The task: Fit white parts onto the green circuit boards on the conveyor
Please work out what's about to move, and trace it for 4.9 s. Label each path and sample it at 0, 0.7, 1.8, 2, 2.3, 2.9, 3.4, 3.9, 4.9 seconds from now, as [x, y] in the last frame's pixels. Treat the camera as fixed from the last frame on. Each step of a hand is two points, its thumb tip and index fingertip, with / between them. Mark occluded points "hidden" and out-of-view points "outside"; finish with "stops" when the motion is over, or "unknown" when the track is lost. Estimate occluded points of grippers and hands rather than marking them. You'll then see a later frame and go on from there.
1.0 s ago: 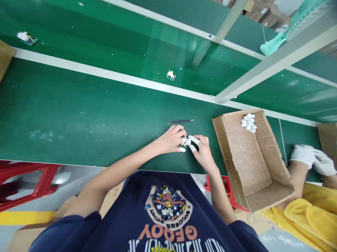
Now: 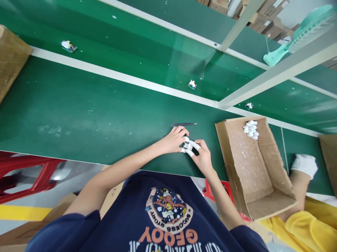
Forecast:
right hand: [188, 149]/[188, 142] [190, 147]/[191, 144] [187, 144]/[191, 144] [188, 146]/[191, 144] [192, 150]/[192, 147] [191, 151]/[191, 144] [189, 157]/[192, 144] [192, 149]/[193, 142] [190, 150]/[190, 143]

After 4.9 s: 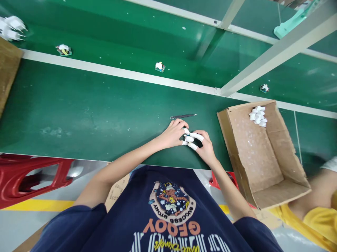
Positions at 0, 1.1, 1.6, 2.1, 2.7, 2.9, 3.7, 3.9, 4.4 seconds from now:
right hand: [189, 142]/[189, 136] [190, 138]/[192, 137] [189, 142]/[192, 139] [189, 141]/[191, 141] [189, 134]/[189, 134] [188, 136]/[189, 134] [191, 142]/[192, 134] [189, 141]/[189, 135] [168, 90]/[172, 82]

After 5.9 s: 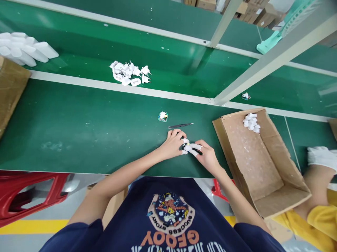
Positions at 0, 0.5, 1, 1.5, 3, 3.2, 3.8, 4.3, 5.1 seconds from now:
small green circuit board with white part: [186, 146] [188, 146] [188, 146] [189, 149] [180, 165] [179, 170] [184, 162] [184, 163] [184, 148]
left hand: [187, 152]/[187, 144] [187, 151]/[188, 143] [187, 151]/[188, 144] [187, 151]/[188, 144] [176, 168]/[187, 164] [173, 175]/[184, 170] [185, 167]/[186, 163] [184, 166]/[186, 164] [189, 152]/[191, 140]
right hand: [191, 150]/[190, 147] [191, 149]/[190, 144] [187, 148]/[188, 143] [188, 148]/[188, 143] [189, 169]/[185, 150] [182, 173]/[176, 156] [188, 163]/[184, 150] [187, 163]/[186, 151] [190, 145]/[189, 139]

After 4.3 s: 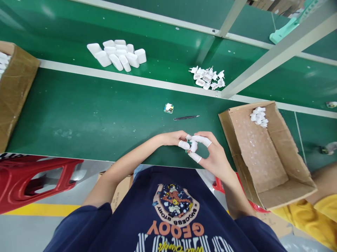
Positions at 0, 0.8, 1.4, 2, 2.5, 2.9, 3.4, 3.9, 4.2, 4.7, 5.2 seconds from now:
small green circuit board with white part: [192, 146] [192, 132] [190, 120] [187, 67] [229, 76] stops
small green circuit board with yellow component: [168, 109] [168, 109] [168, 109] [166, 110] [168, 112] [187, 135] [189, 137] stops
small white plastic part: hidden hidden hidden hidden hidden [253, 121] [248, 121] [240, 124] [244, 122] [256, 126] [243, 132]
left hand: [190, 153]/[191, 152] [195, 142]/[197, 130] [189, 127]/[191, 124] [164, 117]/[168, 108] [171, 116]/[170, 109] [186, 143]/[191, 128] [184, 140]/[189, 131] [184, 140]/[187, 134] stops
right hand: [192, 151]/[192, 139] [196, 134]/[195, 129] [185, 124]/[188, 110] [193, 77]/[196, 78] [259, 125]/[264, 119] [253, 121]/[255, 119] [247, 123]/[249, 119] [242, 122]/[239, 126] [245, 121]/[241, 120] [252, 124]/[254, 124] [245, 127]/[238, 124]

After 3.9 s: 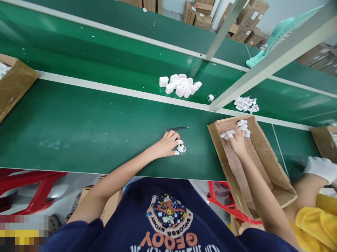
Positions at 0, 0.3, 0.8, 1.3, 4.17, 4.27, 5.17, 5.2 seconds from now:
small green circuit board with yellow component: [181, 148] [181, 149] [182, 149] [181, 149] [178, 154] [178, 154] [180, 146] [180, 146]
small white plastic part: [227, 135] [230, 133] [241, 138] [229, 144] hidden hidden [182, 146] [182, 146]
left hand: [176, 151]/[179, 145] [178, 152]/[180, 145] [177, 150]/[179, 145] [176, 150]/[179, 146] [175, 159]/[178, 148] [176, 160]/[178, 148] [177, 149]/[177, 144] [177, 149]/[178, 144]
right hand: [229, 134]/[227, 137] [231, 133]/[228, 132] [237, 136]/[240, 136] [231, 139]/[225, 136] unknown

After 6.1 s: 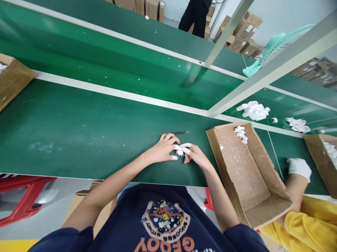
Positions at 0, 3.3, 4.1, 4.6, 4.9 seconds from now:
small green circuit board with yellow component: [179, 152] [174, 158] [180, 153] stops
small white plastic part: [180, 152] [178, 159] [183, 154] stops
left hand: [175, 155]/[176, 151] [173, 164]/[175, 154] [177, 156]/[180, 149] [178, 157]/[179, 149] [180, 159]/[177, 149]
right hand: [183, 148]/[180, 148] [176, 156]/[176, 154] [184, 149]/[182, 150] [182, 148]/[181, 150] [184, 152]/[186, 146]

